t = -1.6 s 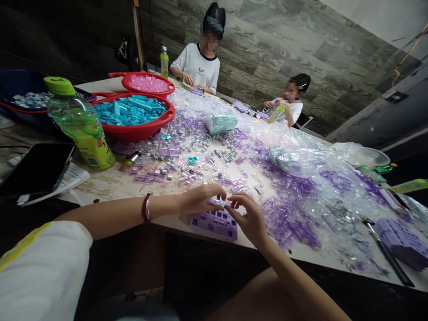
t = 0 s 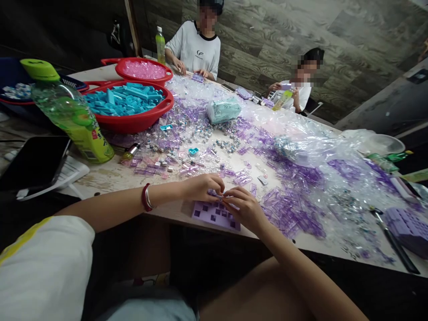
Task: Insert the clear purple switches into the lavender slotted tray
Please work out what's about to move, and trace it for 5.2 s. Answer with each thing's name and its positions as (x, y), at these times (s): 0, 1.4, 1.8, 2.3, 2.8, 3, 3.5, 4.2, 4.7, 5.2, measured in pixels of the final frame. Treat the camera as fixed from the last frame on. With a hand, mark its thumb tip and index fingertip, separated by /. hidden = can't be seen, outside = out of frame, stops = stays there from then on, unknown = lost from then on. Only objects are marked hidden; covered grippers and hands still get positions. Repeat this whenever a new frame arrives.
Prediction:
lavender slotted tray: (217, 212) (217, 212) (217, 212) (217, 212) (219, 228) (218, 227) (219, 230) (221, 222) (221, 217) (220, 215)
left hand: (221, 199)/(220, 200) (216, 197)/(211, 203) (216, 198)/(208, 203) (218, 203)/(228, 189) (218, 216)/(228, 209) (219, 221)/(233, 204) (221, 225)/(232, 199) (223, 214)/(228, 194) (225, 208)/(220, 193) (224, 201)/(223, 188)
right hand: (225, 202)/(219, 203) (221, 201)/(219, 205) (221, 201)/(219, 206) (229, 197)/(223, 194) (221, 213)/(219, 210) (222, 214)/(215, 204) (222, 215)/(218, 206) (224, 208)/(223, 195) (225, 204)/(224, 193) (230, 170)/(228, 167)

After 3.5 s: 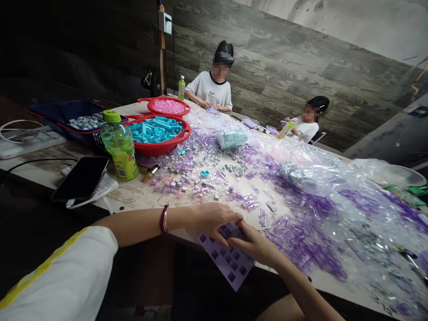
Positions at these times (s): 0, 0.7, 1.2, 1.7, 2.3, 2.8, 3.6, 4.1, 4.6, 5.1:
lavender slotted tray: (229, 255) (230, 246) (230, 241) (230, 239) stops
left hand: (230, 249)/(241, 223) (232, 238)/(237, 217) (235, 232)/(229, 216) (233, 223)/(232, 210) (235, 220)/(230, 212) (229, 205)/(229, 200) (232, 210)/(237, 209) (233, 205)/(236, 204) (231, 212)/(235, 209) (231, 216)/(237, 218)
right hand: (232, 239)/(228, 229) (233, 232)/(232, 218) (235, 227)/(233, 216) (239, 194)/(237, 190) (227, 178)/(223, 177) (225, 179)/(221, 178) (236, 206)/(236, 204) (248, 208)/(245, 204) (261, 209)/(259, 203) (258, 218)/(256, 211)

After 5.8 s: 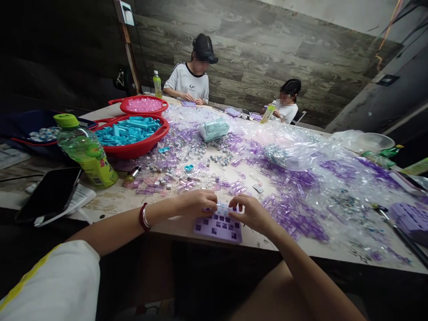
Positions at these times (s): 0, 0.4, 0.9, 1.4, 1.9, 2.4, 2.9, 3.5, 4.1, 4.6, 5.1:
left hand: (214, 213)/(216, 213) (212, 211)/(213, 214) (209, 212)/(211, 215) (212, 210)/(217, 213) (212, 213)/(209, 216) (213, 209)/(218, 212) (215, 208)/(218, 210) (215, 217)/(219, 201) (216, 214)/(215, 205) (215, 210)/(214, 208) (215, 210)/(214, 208)
right hand: (231, 212)/(231, 210) (231, 212)/(231, 210) (231, 212)/(231, 211) (231, 212)/(231, 211) (231, 212)/(231, 211) (231, 212)/(231, 211) (231, 212)/(231, 211) (223, 209)/(222, 204) (217, 211)/(214, 209) (216, 210)/(215, 215) (216, 209)/(214, 213)

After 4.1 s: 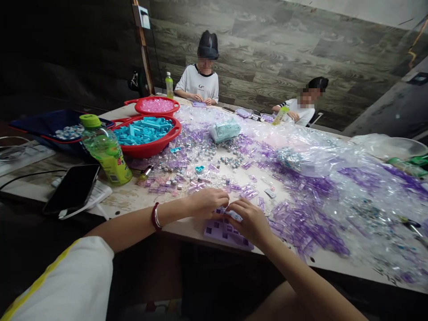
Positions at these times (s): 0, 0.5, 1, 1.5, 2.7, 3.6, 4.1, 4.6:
left hand: (227, 218)/(226, 208) (226, 214)/(225, 211) (227, 214)/(226, 212) (227, 214)/(223, 215) (218, 184)/(226, 177) (220, 167)/(222, 168) (223, 200)/(228, 201) (223, 212)/(225, 213)
right hand: (228, 215)/(226, 213) (227, 214)/(226, 219) (227, 213)/(225, 217) (227, 214)/(225, 220) (246, 186)/(240, 184) (246, 224)/(239, 219) (252, 221)/(242, 216) (249, 222)/(243, 217)

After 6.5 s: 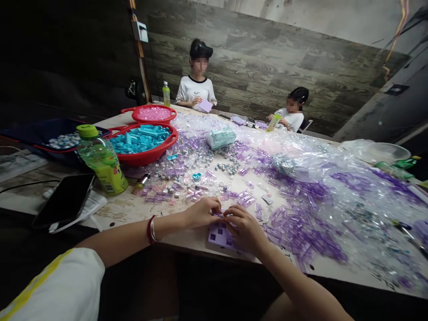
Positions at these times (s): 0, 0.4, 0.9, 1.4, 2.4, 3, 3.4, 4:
left hand: (223, 219)/(219, 218) (224, 219)/(218, 219) (224, 220)/(220, 218) (223, 190)/(225, 188) (224, 167)/(221, 163) (217, 202)/(227, 203) (216, 220)/(220, 213) (217, 219)/(218, 216)
right hand: (224, 219)/(221, 223) (222, 217)/(224, 227) (224, 220)/(223, 228) (260, 196)/(249, 189) (269, 196)/(259, 193) (256, 203)/(256, 195) (236, 220)/(230, 216) (237, 218)/(228, 212)

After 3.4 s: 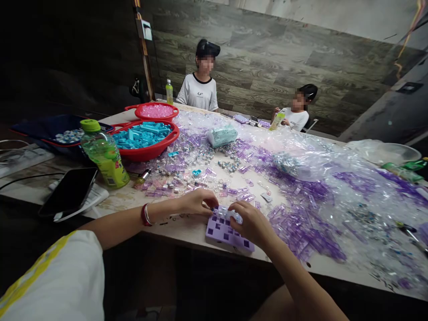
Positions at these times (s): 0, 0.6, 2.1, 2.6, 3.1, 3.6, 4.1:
left hand: (214, 216)/(218, 209) (215, 215)/(216, 212) (217, 216)/(213, 214) (214, 216)/(214, 218) (222, 167)/(223, 168) (219, 162)/(222, 163) (224, 162)/(226, 162)
right hand: (233, 217)/(227, 213) (235, 215)/(226, 209) (216, 215)/(215, 218) (216, 215)/(215, 223) (289, 196)/(285, 194) stops

